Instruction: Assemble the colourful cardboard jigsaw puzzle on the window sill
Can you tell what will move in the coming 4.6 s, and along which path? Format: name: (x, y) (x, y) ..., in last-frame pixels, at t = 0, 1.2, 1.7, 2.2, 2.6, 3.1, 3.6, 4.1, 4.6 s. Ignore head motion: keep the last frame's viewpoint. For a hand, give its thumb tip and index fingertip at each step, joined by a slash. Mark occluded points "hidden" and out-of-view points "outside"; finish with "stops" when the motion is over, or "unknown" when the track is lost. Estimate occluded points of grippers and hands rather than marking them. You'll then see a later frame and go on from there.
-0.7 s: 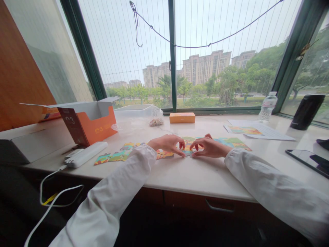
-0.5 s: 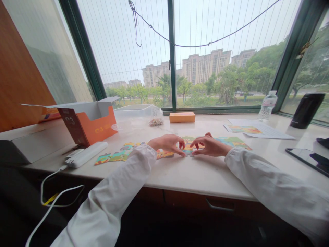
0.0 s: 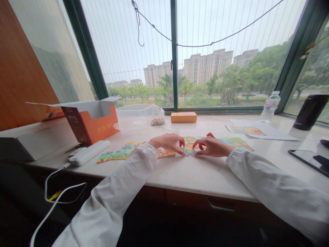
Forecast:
left hand: (186, 157)/(184, 147) (186, 157)/(182, 151) (186, 156)/(184, 151) (186, 156)/(184, 150) (186, 156)/(184, 150) (186, 154)/(183, 149) (186, 155)/(184, 150) (187, 155)/(186, 152) (177, 147)/(178, 145)

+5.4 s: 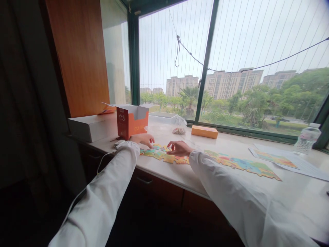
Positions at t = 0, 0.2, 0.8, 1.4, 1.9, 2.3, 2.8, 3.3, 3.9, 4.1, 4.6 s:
turquoise patterned jigsaw piece: (157, 146) (157, 146) (158, 146) (192, 142) (224, 164) (224, 168) (224, 167) (224, 168) (224, 168) stops
left hand: (151, 149)/(154, 143) (151, 149)/(155, 143) (154, 149)/(156, 143) (190, 146)/(188, 138) (223, 169)/(217, 159) (223, 169)/(216, 161) (222, 169)/(216, 161) (221, 168)/(216, 161) (221, 170)/(216, 161) (221, 164)/(216, 161) (220, 162)/(215, 160)
right hand: (167, 153)/(168, 148) (159, 149)/(161, 144) (158, 150)/(161, 146) (194, 147)/(194, 140) (230, 168)/(226, 164) (230, 172)/(224, 165) stops

